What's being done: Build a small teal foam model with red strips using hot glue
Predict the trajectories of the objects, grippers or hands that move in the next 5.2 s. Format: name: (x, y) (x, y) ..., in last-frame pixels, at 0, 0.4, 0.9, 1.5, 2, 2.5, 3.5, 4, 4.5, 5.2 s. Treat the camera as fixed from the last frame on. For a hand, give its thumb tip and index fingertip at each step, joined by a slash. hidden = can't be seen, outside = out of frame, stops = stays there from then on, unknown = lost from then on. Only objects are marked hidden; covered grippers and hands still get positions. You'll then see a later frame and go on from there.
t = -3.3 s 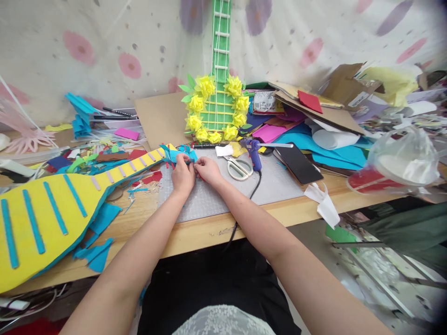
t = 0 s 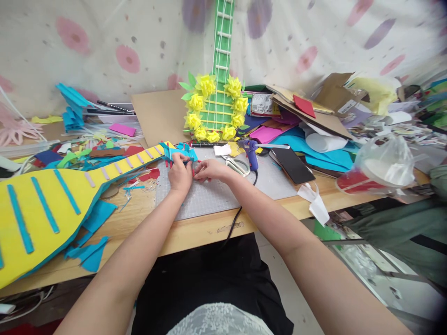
small red strip: (196, 170) (196, 171) (196, 170) (202, 161) (200, 160) (197, 152) (193, 167) stops
left hand: (189, 163)/(184, 156) (190, 163)/(184, 156) (189, 164)/(186, 157) (188, 166)/(187, 156) (188, 166)/(186, 158) (185, 165)/(188, 163) (184, 170)/(185, 172) stops
right hand: (194, 179)/(197, 177) (195, 174)/(198, 175) (194, 169)/(196, 173) (211, 162)/(207, 159) (208, 163)/(203, 163) (197, 155)/(197, 155) (192, 165)/(193, 167) stops

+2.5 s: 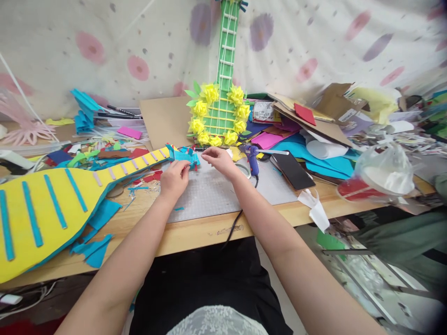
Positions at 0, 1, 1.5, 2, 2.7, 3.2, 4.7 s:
small red strip: (200, 155) (195, 170) stops
left hand: (188, 168)/(191, 166) (186, 173)/(187, 174) (186, 173)/(187, 175) (187, 174)/(188, 177) (187, 174)/(189, 175) stops
right hand: (200, 158)/(199, 158) (194, 167)/(195, 170) (193, 167)/(192, 170) (194, 167)/(194, 172) (195, 166)/(194, 172) (195, 166)/(194, 172) (195, 167)/(193, 168)

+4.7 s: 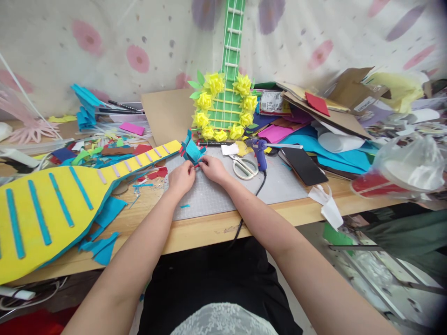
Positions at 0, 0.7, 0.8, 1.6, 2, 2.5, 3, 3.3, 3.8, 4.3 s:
small red strip: (198, 165) (202, 160) (204, 159) (212, 160) (214, 160) (212, 160) (213, 160) (213, 162) (212, 163) (207, 157)
left hand: (193, 168)/(194, 169) (193, 167)/(194, 168) (194, 167)/(196, 169) (207, 146)/(209, 143) (200, 157)/(203, 154) (201, 158)/(200, 155) (182, 142)/(181, 139) (196, 152)/(200, 146) (202, 154)/(202, 147) (202, 156)/(200, 150)
right hand: (200, 163)/(197, 164) (204, 162)/(199, 160) (205, 162)/(201, 158) (210, 152)/(210, 153) (214, 155)/(213, 156) (212, 158)/(211, 161) (214, 159)/(212, 161) (214, 161)/(214, 163) (214, 160)/(212, 160) (207, 161)/(205, 164)

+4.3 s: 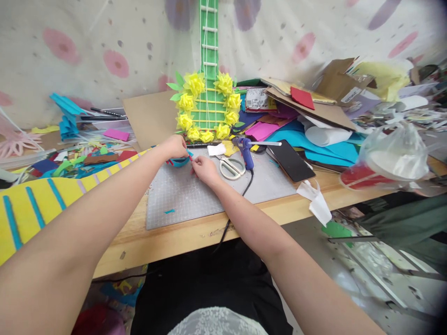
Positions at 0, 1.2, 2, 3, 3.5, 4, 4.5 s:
right hand: (192, 164)/(191, 167) (191, 165)/(190, 168) (192, 165)/(189, 166) (186, 163)/(184, 166) stops

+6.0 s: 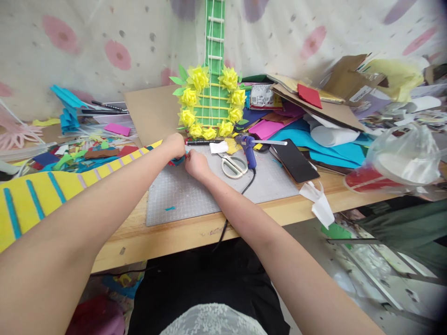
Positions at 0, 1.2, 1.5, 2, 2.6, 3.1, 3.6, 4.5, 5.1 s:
small teal foam model with red pegs: (177, 159) (178, 159) (178, 160) (177, 160) (175, 159) (173, 159) (173, 160) (171, 153) (164, 154)
small red strip: (186, 157) (186, 157) (186, 157) (187, 158) (186, 159) (186, 160) (185, 160) (185, 151) (175, 155)
left hand: (179, 156)/(179, 151) (180, 156)/(179, 150) (183, 156)/(181, 151) (180, 156)/(181, 155) (183, 155)/(181, 159) (184, 155)/(182, 160) (181, 158)/(182, 160) (183, 160)/(183, 160) (174, 168)/(159, 166)

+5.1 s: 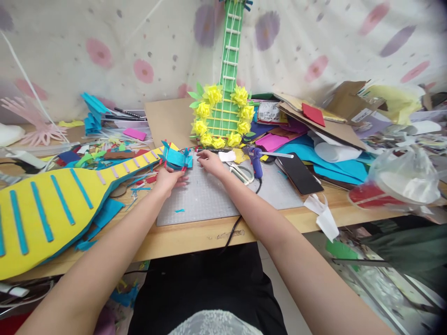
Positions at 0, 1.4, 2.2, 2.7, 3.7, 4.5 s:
left hand: (186, 172)/(173, 169) (186, 176)/(160, 150) (187, 176)/(164, 150) (171, 158)/(172, 148) (190, 162)/(192, 158) (188, 163)/(190, 162)
right hand: (198, 161)/(194, 157) (190, 163)/(188, 158) (190, 163)/(189, 157) (194, 167)/(196, 161) (200, 177)/(199, 177) (196, 168)/(194, 169)

